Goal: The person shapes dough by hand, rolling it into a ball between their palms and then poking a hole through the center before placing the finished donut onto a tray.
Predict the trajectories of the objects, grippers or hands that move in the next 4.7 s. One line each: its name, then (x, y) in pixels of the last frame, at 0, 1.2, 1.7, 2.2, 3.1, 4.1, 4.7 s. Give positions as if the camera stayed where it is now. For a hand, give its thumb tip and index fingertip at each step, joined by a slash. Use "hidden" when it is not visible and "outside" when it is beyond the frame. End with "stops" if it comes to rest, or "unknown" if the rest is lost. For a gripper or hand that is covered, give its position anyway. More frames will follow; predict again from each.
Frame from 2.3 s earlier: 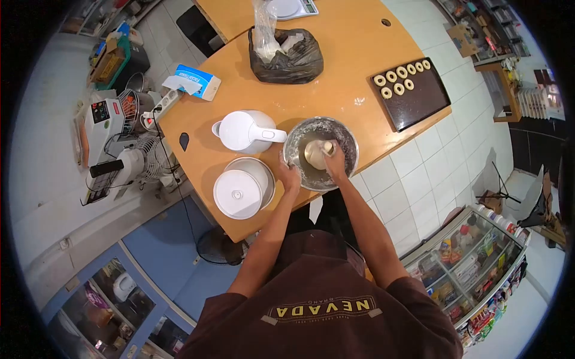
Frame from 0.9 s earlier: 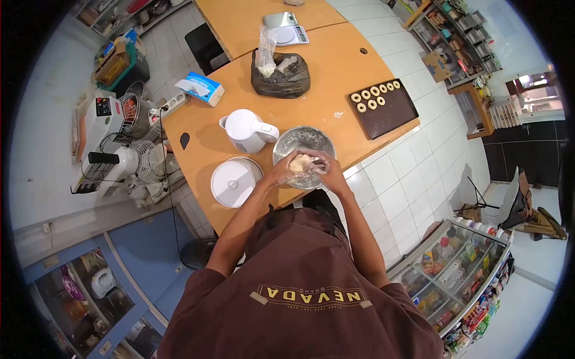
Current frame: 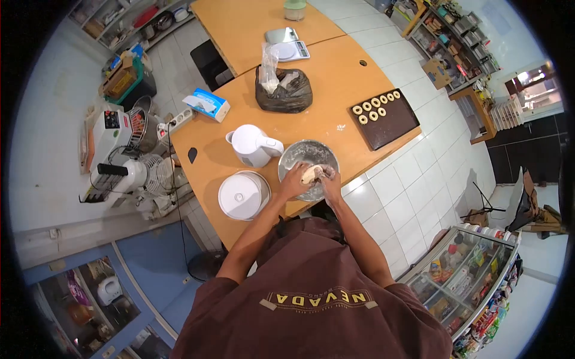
large lump of dough: (311, 174) (314, 168) (320, 169) (322, 179) stops
left hand: (312, 184)/(309, 165) (309, 177)/(311, 163) (311, 180)/(309, 168) (312, 164)/(302, 154) (304, 128)/(319, 117) (280, 138)/(276, 110) (272, 143)/(254, 94)
right hand: (316, 170)/(314, 168) (314, 170)/(318, 164) (321, 172)/(323, 160) (319, 156)/(317, 147) (346, 150)/(342, 138) (333, 136)/(294, 113) (357, 118)/(300, 96)

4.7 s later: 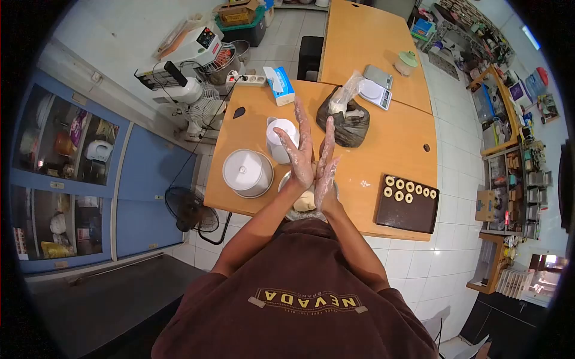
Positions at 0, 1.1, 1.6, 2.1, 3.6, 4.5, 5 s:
small dough ball: hidden hidden hidden hidden (325, 199) (340, 213) (338, 213)
left hand: (267, 134)/(292, 95) (288, 167)/(310, 105) (280, 186)/(323, 119) (293, 209)/(323, 129) (276, 156)/(308, 101) (297, 221)/(336, 134) unknown
right hand: (347, 165)/(325, 121) (357, 198)/(345, 129) (380, 196)/(365, 120) unknown

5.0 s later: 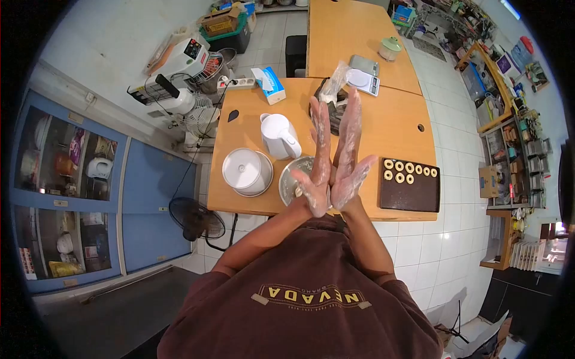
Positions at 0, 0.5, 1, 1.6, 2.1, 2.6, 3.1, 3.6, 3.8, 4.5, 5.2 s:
small dough ball: (332, 176) (330, 176) (320, 180) (326, 188) (330, 187) (331, 187) (321, 184) (316, 186) (328, 189) (322, 184) hidden

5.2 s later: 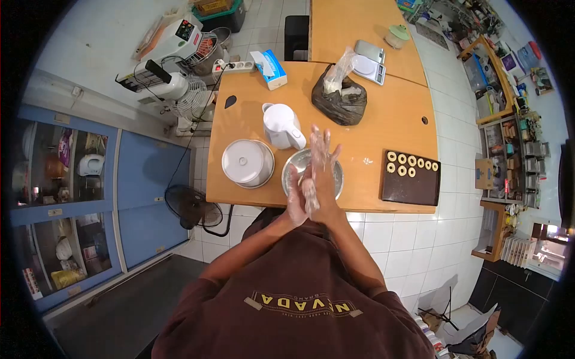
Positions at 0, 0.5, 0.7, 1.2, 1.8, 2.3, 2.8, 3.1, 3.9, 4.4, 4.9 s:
left hand: (287, 167)/(318, 153) (262, 148)/(297, 137) (263, 155)/(296, 143) (247, 147)/(282, 141) (239, 138)/(278, 131) (230, 136)/(274, 119) (220, 135)/(265, 114) (242, 144)/(276, 124) (207, 132)/(254, 103) (215, 150)/(262, 108) (218, 151)/(271, 116)
right hand: (303, 183)/(314, 134) (271, 176)/(290, 138) (243, 192)/(256, 150) (238, 163)/(248, 127) (246, 152)/(259, 117) (254, 151)/(270, 115) (252, 156)/(268, 119) (232, 169)/(248, 122) (230, 172)/(251, 129) (252, 168)/(280, 116) (235, 163)/(278, 116)

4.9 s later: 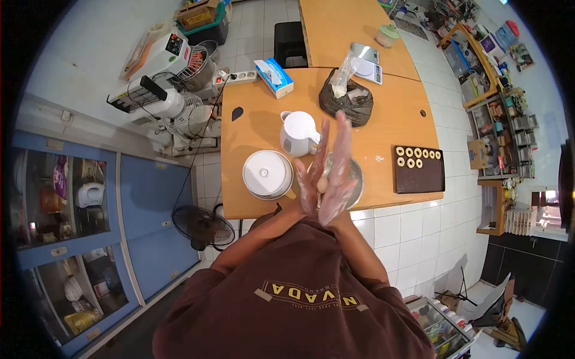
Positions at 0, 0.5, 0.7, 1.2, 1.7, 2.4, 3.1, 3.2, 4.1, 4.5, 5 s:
small dough ball: (323, 184) (333, 190) (323, 188) (316, 192) (313, 191) (309, 189) (323, 190) (316, 188) (318, 185) (309, 178) (310, 173)
left hand: (287, 162)/(322, 123) (296, 180)/(334, 133) (285, 160)/(323, 116) (273, 160)/(317, 116) (281, 166)/(322, 132) (259, 155)/(308, 116) (271, 182)/(325, 129) (255, 171)/(312, 120) (261, 166)/(318, 118) (282, 132)/(332, 124) (283, 133)/(329, 125)
right hand: (313, 172)/(344, 123) (370, 177)/(362, 123) (332, 183)/(345, 133) (319, 215)/(325, 147) (306, 201)/(322, 133) (316, 200)/(314, 144) (342, 186)/(342, 123) (336, 190)/(332, 130) (331, 196)/(335, 131) (351, 175)/(357, 124) (318, 187)/(316, 172)

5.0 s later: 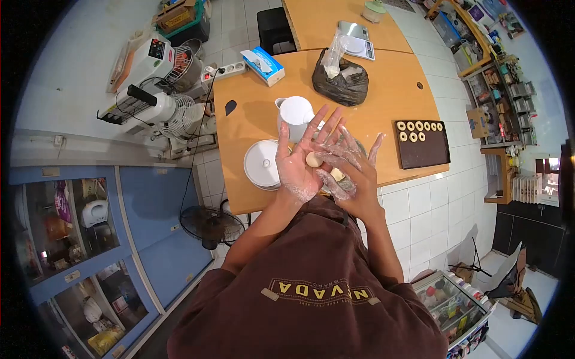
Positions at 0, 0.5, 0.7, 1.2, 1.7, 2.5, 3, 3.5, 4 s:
small dough ball: (314, 160) (314, 171) (319, 166) (318, 166) (319, 169) (324, 169) (332, 160) (327, 157) (327, 158)
left hand: (281, 122)/(328, 107) (286, 126)/(332, 115) (288, 127)/(335, 116) (292, 130)/(333, 121) (296, 133)/(334, 122) (302, 136)/(338, 130) (316, 154)/(331, 153) (315, 155)/(324, 147) (317, 157)/(324, 149)
right hand: (324, 174)/(320, 158) (320, 178)/(316, 164) (327, 166)/(326, 151) (330, 173)/(328, 159) (330, 174)/(327, 162) (335, 170)/(334, 160) (342, 162)/(347, 146) (336, 167)/(343, 149) (338, 160)/(342, 143)

